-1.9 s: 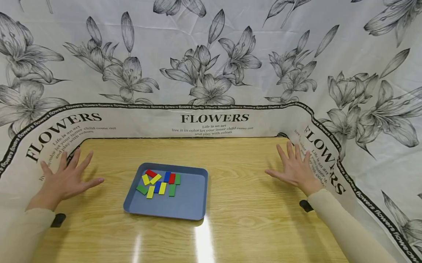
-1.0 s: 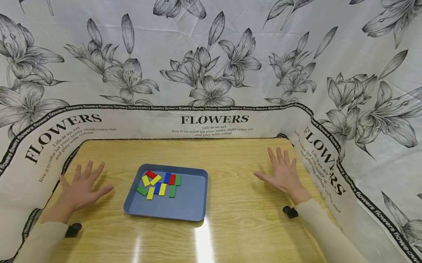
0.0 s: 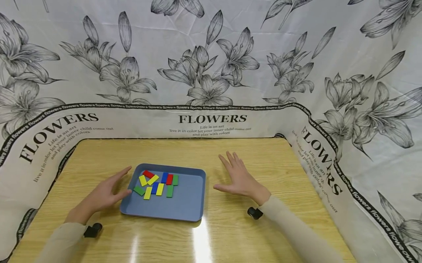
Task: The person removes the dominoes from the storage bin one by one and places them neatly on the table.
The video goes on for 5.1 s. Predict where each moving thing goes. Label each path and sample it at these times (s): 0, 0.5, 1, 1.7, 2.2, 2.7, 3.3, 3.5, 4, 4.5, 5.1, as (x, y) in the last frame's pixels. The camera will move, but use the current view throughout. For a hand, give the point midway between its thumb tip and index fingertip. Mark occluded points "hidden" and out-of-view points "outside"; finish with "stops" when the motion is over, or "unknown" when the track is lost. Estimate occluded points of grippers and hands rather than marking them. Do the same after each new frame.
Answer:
blue domino: (154, 188) (154, 188) (154, 188) (154, 188) (154, 188) (154, 188) (154, 188) (154, 188) (155, 188) (155, 188) (160, 178)
right hand: (224, 169) (200, 171) (183, 171) (169, 176) (164, 179) (163, 186) (162, 188) (163, 187) (160, 189) (161, 188) (166, 179)

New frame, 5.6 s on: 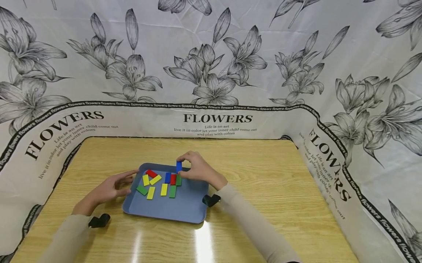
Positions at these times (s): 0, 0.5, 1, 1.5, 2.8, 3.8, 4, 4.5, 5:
blue domino: (179, 167) (196, 160) (204, 160) (215, 159) (214, 167) stops
right hand: (184, 167) (202, 160) (210, 160) (220, 159) (219, 166) stops

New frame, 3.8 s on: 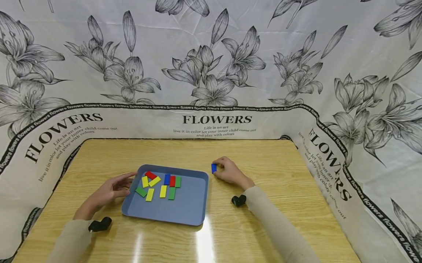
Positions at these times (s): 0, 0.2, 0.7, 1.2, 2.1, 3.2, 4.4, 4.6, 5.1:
right hand: (219, 167) (219, 167) (219, 167) (220, 167) (220, 163) (184, 165) (172, 179) (171, 182) (169, 186)

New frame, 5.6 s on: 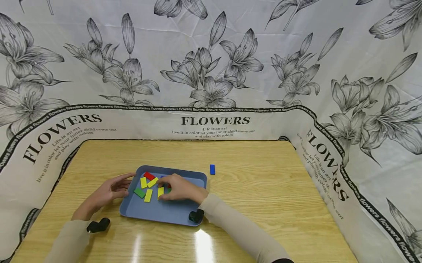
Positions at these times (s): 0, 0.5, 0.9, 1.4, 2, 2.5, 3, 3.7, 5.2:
yellow domino: (161, 192) (161, 192) (161, 194) (160, 194) (161, 192) (164, 183) (173, 174) (195, 161) (218, 168)
right hand: (165, 190) (167, 192) (168, 193) (167, 194) (167, 192) (171, 184) (179, 175) (200, 161) (225, 168)

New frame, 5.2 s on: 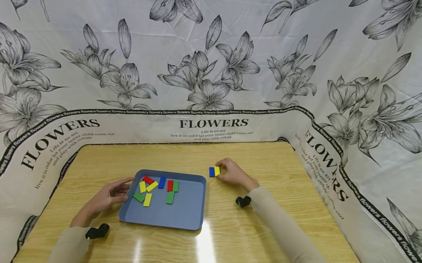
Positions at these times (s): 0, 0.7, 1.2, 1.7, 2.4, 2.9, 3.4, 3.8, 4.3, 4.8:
right hand: (223, 171) (224, 172) (223, 171) (223, 171) (223, 171) (223, 171) (221, 166) (203, 160) (177, 169) (166, 182)

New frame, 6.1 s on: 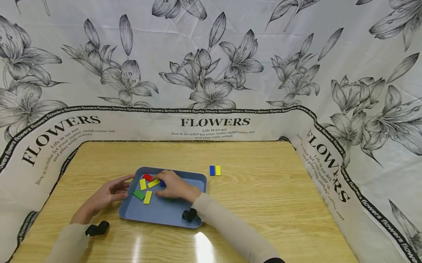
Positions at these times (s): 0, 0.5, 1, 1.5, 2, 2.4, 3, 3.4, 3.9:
blue domino: (163, 183) (162, 184) (162, 185) (162, 186) (163, 183) (176, 175) (204, 167) (219, 168) (224, 171)
right hand: (161, 185) (164, 184) (167, 183) (168, 185) (170, 183) (183, 175) (211, 167) (225, 167) (230, 170)

